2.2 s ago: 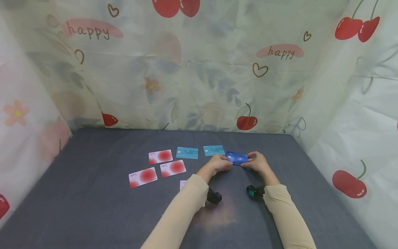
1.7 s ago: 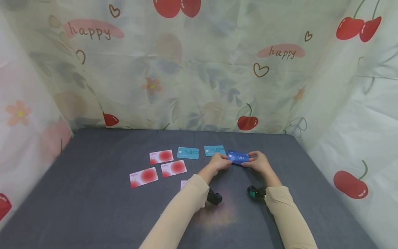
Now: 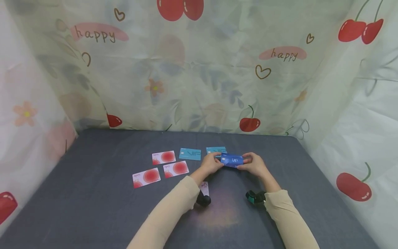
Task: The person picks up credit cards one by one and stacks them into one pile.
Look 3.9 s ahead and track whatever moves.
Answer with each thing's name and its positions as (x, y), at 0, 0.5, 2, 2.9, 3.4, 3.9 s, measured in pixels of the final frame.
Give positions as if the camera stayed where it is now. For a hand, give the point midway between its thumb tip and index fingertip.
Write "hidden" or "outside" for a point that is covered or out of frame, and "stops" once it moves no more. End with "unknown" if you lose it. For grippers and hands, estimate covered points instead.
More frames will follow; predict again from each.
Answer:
dark blue VIP card: (232, 160) (231, 161) (222, 163) (216, 165) (212, 167) (209, 169)
left hand: (221, 157) (220, 157) (212, 160) (206, 162) (202, 165) (198, 167)
right hand: (239, 160) (238, 160) (230, 162) (225, 164) (221, 165) (218, 167)

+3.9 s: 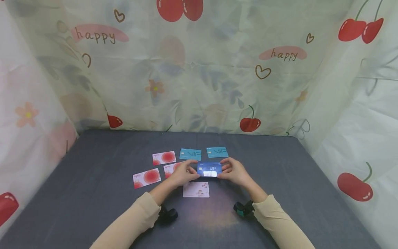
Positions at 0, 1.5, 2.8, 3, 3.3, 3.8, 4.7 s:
dark blue VIP card: (210, 169) (199, 177) (196, 182) (196, 182) (196, 184) (196, 185) (196, 188)
left hand: (199, 168) (188, 175) (186, 179) (186, 179) (186, 181) (186, 182) (186, 185)
right hand: (219, 167) (209, 175) (206, 180) (207, 181) (206, 182) (206, 183) (207, 185)

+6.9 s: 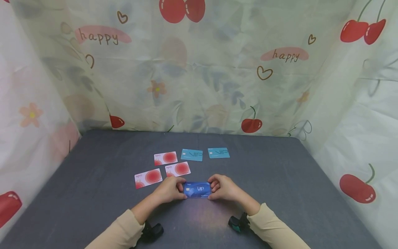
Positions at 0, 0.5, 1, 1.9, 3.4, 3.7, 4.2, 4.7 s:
left hand: (188, 187) (187, 187) (188, 186) (191, 181) (203, 161) (207, 158) (211, 156) (211, 155)
right hand: (208, 188) (207, 187) (207, 186) (209, 181) (223, 161) (225, 157) (227, 154) (226, 153)

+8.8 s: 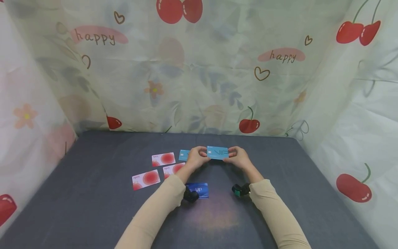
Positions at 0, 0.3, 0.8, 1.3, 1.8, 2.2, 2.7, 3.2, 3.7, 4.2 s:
teal VIP card: (218, 153) (217, 153) (216, 154) (214, 155) (212, 157) (211, 158) (209, 159) (206, 162) (203, 164) (202, 165)
left hand: (208, 153) (208, 152) (206, 153) (204, 154) (203, 155) (201, 157) (199, 158) (195, 161) (192, 163) (192, 164)
right hand: (225, 154) (225, 154) (224, 154) (222, 155) (221, 156) (220, 157) (218, 158) (215, 161) (213, 163) (212, 164)

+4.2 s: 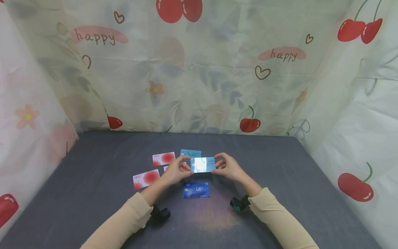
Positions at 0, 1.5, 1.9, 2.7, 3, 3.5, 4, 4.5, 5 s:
teal VIP card: (203, 165) (197, 171) (196, 173) (194, 176) (194, 177) (194, 179) (194, 182) (195, 184) (196, 186)
left hand: (192, 164) (186, 169) (185, 170) (184, 174) (184, 175) (183, 177) (184, 179) (185, 181) (186, 183)
right hand: (213, 163) (208, 170) (207, 171) (206, 174) (206, 175) (206, 177) (206, 179) (207, 181) (208, 183)

